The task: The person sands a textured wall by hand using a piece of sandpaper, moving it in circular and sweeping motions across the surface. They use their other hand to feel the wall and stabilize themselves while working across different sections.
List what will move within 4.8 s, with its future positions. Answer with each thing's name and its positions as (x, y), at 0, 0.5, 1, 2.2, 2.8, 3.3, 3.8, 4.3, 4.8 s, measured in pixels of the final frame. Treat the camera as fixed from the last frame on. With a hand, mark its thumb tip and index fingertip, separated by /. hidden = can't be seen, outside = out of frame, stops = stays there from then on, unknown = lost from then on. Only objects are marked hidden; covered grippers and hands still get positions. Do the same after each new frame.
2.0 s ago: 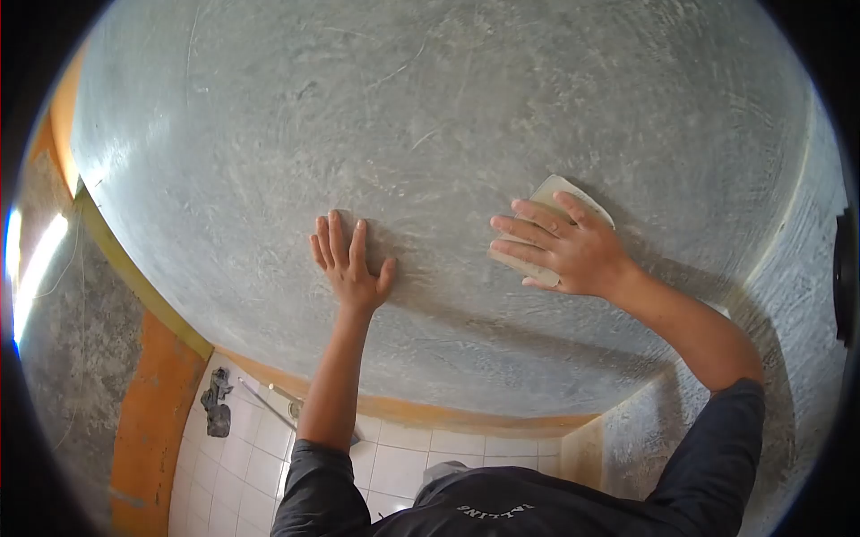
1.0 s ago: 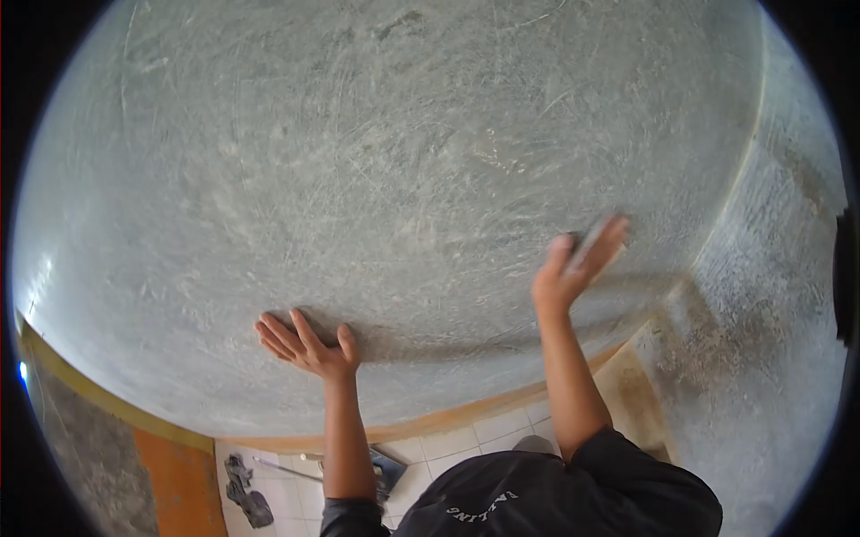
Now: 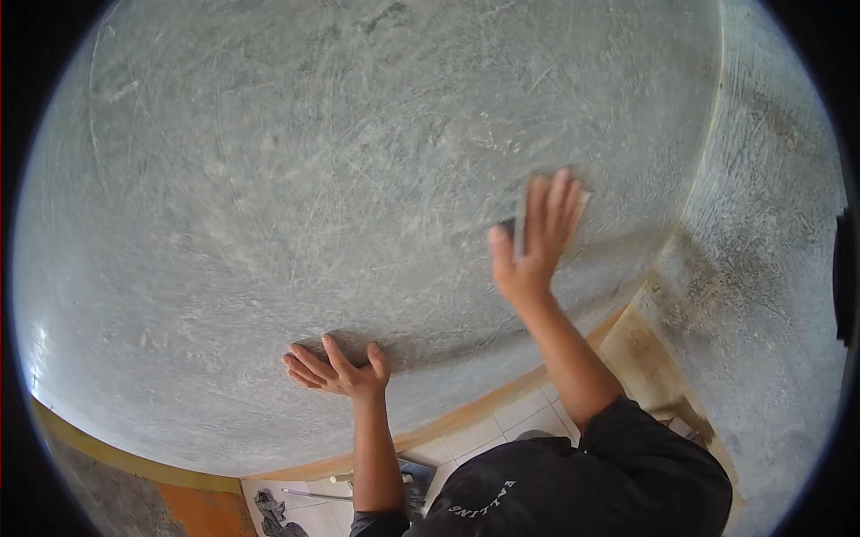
folded beige sandpaper: (544, 216) (547, 219) (549, 220) (521, 284) (615, 232) (669, 190) (681, 184) stops
left hand: (370, 344)/(322, 332) (372, 345)/(325, 333) (373, 347)/(325, 335) (371, 344)/(328, 334) (417, 326)/(370, 311) (561, 232)/(525, 206) (574, 226)/(546, 205) (577, 227)/(550, 207) (577, 238)/(552, 214)
right hand: (489, 231)/(531, 179) (505, 223)/(547, 175) (511, 233)/(546, 186) (486, 299)/(516, 255) (590, 230)/(618, 205) (655, 186)/(671, 173) (670, 180)/(682, 167) (675, 181)/(688, 173) (673, 175)/(687, 166)

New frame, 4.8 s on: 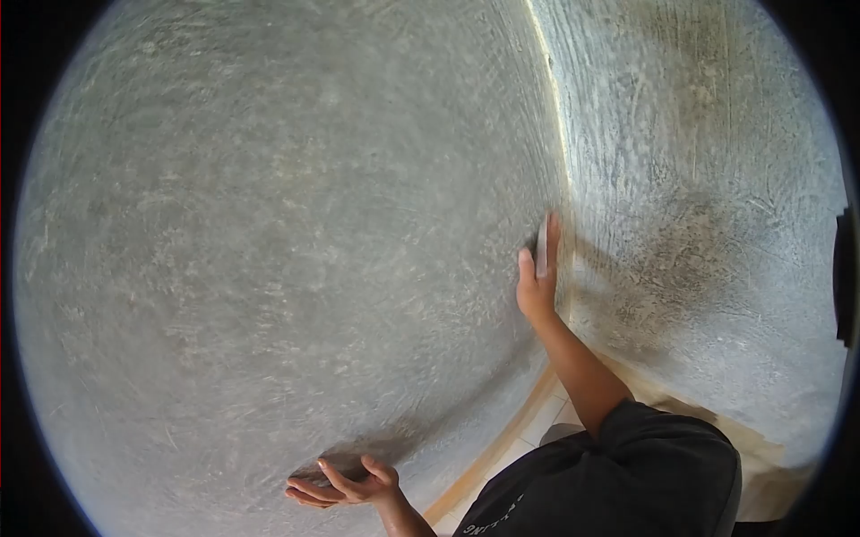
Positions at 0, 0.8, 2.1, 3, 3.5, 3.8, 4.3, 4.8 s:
folded beige sandpaper: (544, 244) (531, 240) (502, 206) (483, 264) (487, 358) (393, 364) (447, 322) (473, 362)
left hand: (364, 458)/(316, 461) (397, 402)/(337, 425) (444, 368)/(395, 373) (366, 455)/(316, 474) (347, 482)/(298, 496) (340, 491)/(294, 503) (336, 496)/(294, 507) (320, 504)/(279, 516)
right hand: (516, 254)/(540, 216) (504, 271)/(505, 229) (467, 251)/(454, 199) (437, 315)/(428, 269) (464, 387)/(455, 360) (353, 397)/(357, 328) (412, 338)/(447, 275) (446, 373)/(466, 325)

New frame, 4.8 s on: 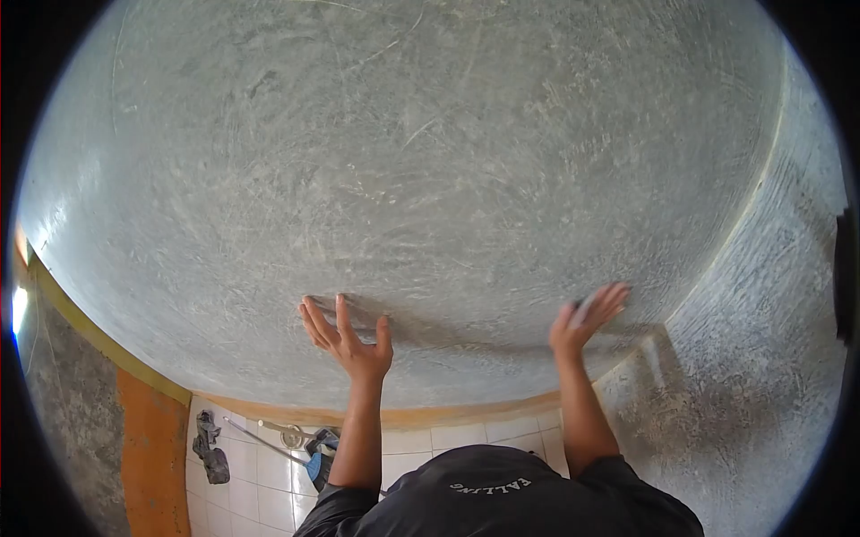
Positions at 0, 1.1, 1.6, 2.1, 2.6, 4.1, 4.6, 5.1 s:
folded beige sandpaper: (591, 309) (558, 315) (591, 270) (692, 231) (708, 210) (441, 295) (386, 212) (405, 279)
right hand: (568, 301)/(610, 281) (513, 316)/(545, 288) (541, 273)/(569, 239) (659, 224)/(701, 201) (667, 209)/(706, 175) (388, 311)/(391, 271) (315, 229)/(324, 165) (349, 303)/(359, 257)

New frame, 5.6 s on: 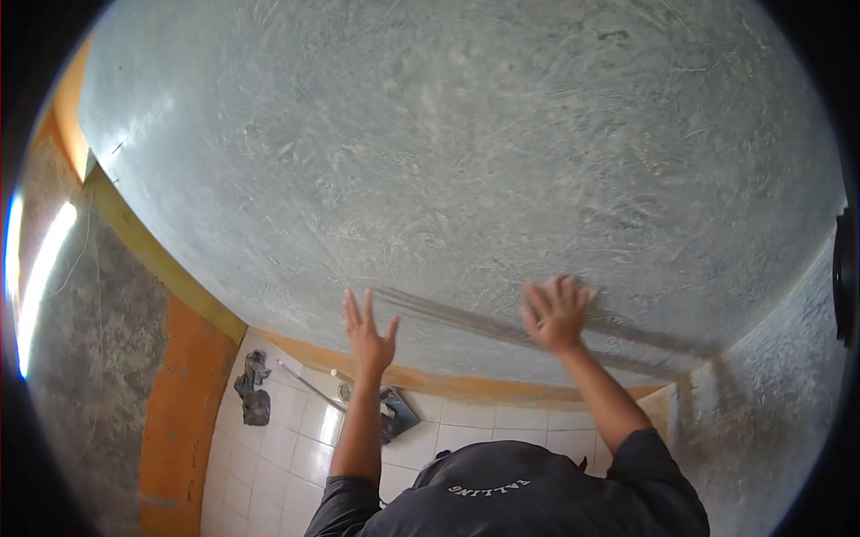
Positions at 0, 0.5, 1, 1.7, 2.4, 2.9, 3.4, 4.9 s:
folded beige sandpaper: (559, 301) (474, 285) (491, 150) (461, 94) (432, 129) (328, 226) (267, 161) (533, 209)
left hand: (395, 320)/(368, 290) (346, 287)/(317, 259) (353, 288)/(319, 259) (353, 286)/(318, 258) (272, 252)/(242, 236) (277, 259)/(248, 241) (276, 257)/(248, 241) (322, 225)/(284, 205)
right hand: (525, 308)/(531, 282) (438, 289)/(436, 265) (433, 161)/(442, 108) (393, 108)/(405, 43) (388, 136)/(441, 80) (302, 241)/(302, 206) (254, 189)/(258, 140) (499, 204)/(534, 163)

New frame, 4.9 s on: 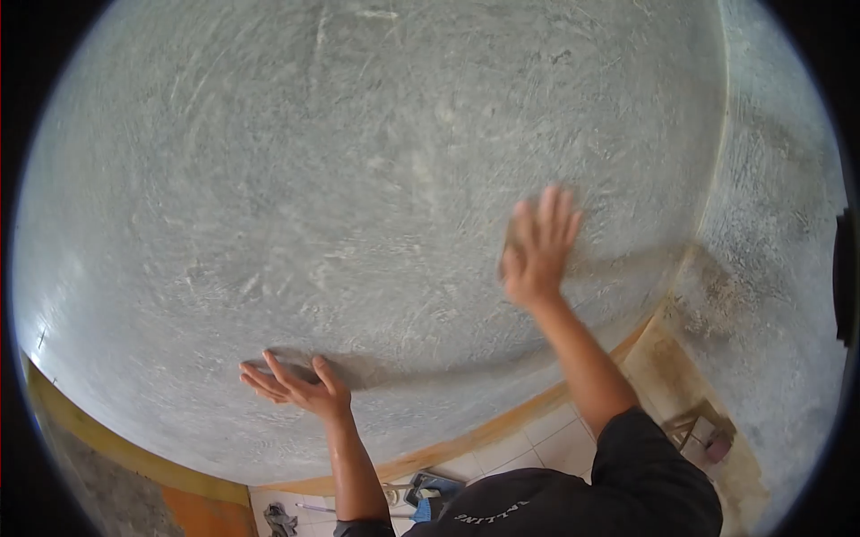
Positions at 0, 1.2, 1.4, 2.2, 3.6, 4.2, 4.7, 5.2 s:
folded beige sandpaper: (537, 236) (453, 222) (514, 291) (456, 308) (568, 229) (614, 105) (623, 233) (615, 178)
left hand: (317, 355)/(264, 352) (367, 328)/(302, 320) (340, 352)/(286, 333) (289, 382)/(242, 364) unknown
right hand: (502, 248)/(521, 196) (414, 252)/(407, 195) (475, 308)/(488, 268) (429, 320)/(455, 271) (529, 260)/(534, 210) (582, 111)/(594, 61) (600, 245)/(618, 208) (593, 201)/(592, 153)

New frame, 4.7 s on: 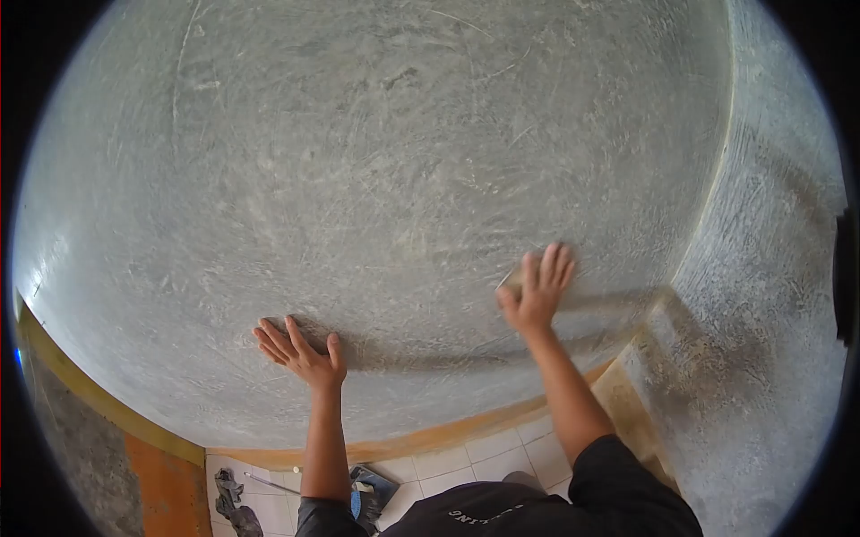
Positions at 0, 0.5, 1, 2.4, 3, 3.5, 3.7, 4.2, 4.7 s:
folded beige sandpaper: (532, 278) (513, 215) (685, 137) (650, 205) (653, 207) (675, 161) (701, 175) (672, 202) (702, 152)
left hand: (332, 335)/(287, 316) (370, 313)/(314, 298) (481, 286)/(444, 264) unknown
right hand: (502, 288)/(530, 249) (472, 241)/(479, 186) (666, 122)/(688, 104) (628, 210)/(652, 175) (625, 215)/(642, 176) (659, 168)/(669, 131) (685, 174)/(697, 147) (654, 214)/(664, 179) (684, 154)/(695, 125)

